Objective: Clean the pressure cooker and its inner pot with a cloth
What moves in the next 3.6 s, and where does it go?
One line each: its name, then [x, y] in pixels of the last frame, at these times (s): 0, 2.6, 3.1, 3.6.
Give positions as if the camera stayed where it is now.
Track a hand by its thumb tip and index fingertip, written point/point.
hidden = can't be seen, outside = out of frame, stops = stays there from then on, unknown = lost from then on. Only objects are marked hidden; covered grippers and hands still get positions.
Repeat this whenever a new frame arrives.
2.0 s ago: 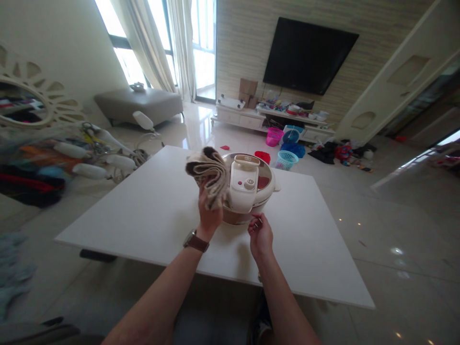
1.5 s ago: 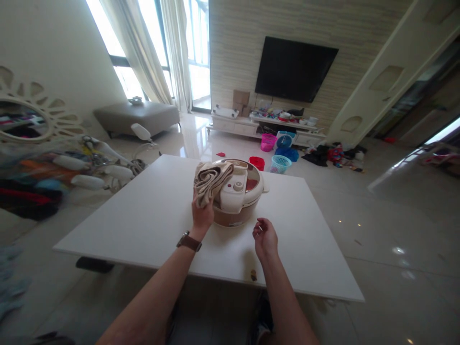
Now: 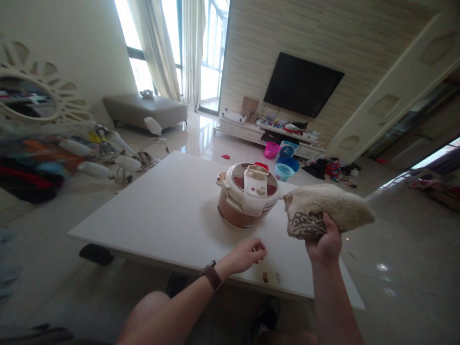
beige patterned cloth: [325, 209] [264, 224] [271, 223] [259, 224]
left hand: [266, 253]/[265, 254] [229, 203]/[228, 207] [229, 203]/[228, 209] [237, 205]/[233, 210]
right hand: [323, 213]/[324, 207] [259, 222]/[260, 221] [268, 220]/[268, 219] [252, 224]/[251, 222]

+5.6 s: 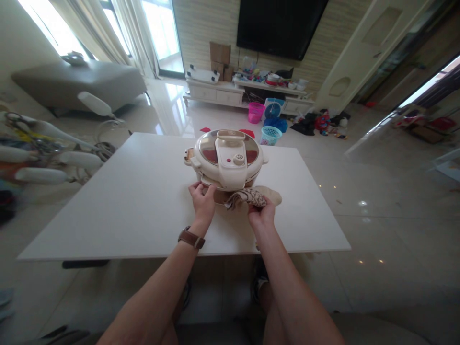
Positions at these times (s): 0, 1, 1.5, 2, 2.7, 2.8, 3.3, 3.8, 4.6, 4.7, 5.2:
beige patterned cloth: hidden [278, 197] [280, 201] [284, 209] stops
cream and brown pressure cooker: [227, 166] [217, 172] [217, 172] [217, 172] [217, 172] [217, 171] [225, 172] [233, 172] [231, 169] [231, 168] [230, 164]
left hand: [214, 183]/[210, 187] [179, 176]/[180, 184] [178, 178]/[182, 188] unknown

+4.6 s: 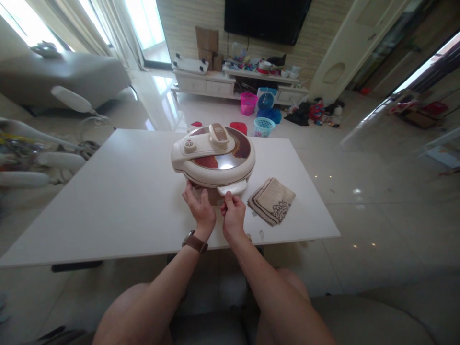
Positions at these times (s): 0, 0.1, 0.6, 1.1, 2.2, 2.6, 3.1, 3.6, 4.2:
left hand: [204, 191]/[192, 179] [201, 188]/[191, 177] [199, 185]/[191, 171] stops
right hand: [229, 189]/[224, 202] [226, 187]/[221, 199] [216, 182]/[210, 191] stops

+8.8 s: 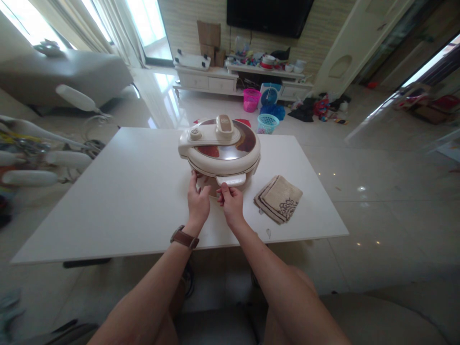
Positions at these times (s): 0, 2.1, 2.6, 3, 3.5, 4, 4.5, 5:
beige patterned cloth: [278, 199] [272, 201] [233, 227] [151, 183] [149, 165] [172, 160] [186, 152] [189, 192]
left hand: [209, 186]/[197, 169] [204, 193]/[200, 192] [223, 215]/[236, 210] [154, 182]/[152, 168] [167, 173]/[150, 172] [190, 171]/[181, 162] [199, 168]/[190, 157] [203, 195]/[201, 193]
right hand: [223, 180]/[217, 192] [277, 198]/[278, 194] [250, 212]/[248, 205] [253, 195]/[253, 196] [240, 175]/[240, 183] [226, 183]/[228, 194] [223, 184]/[226, 194] [223, 184]/[224, 193]

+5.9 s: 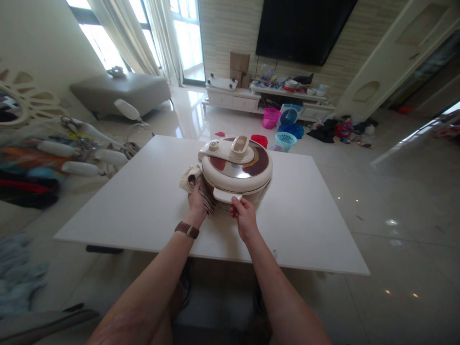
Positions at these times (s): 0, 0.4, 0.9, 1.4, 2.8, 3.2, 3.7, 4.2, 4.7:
beige patterned cloth: [195, 185] [211, 168] [205, 165] [199, 190] [222, 174] [203, 165] [205, 197] [212, 203] [192, 177]
left hand: [200, 181]/[202, 179] [220, 184]/[216, 171] [209, 178]/[205, 169] [210, 195]/[209, 191] [237, 194]/[233, 181] [210, 180]/[206, 172] [219, 204]/[217, 200] [227, 209]/[226, 206] [200, 178]/[199, 177]

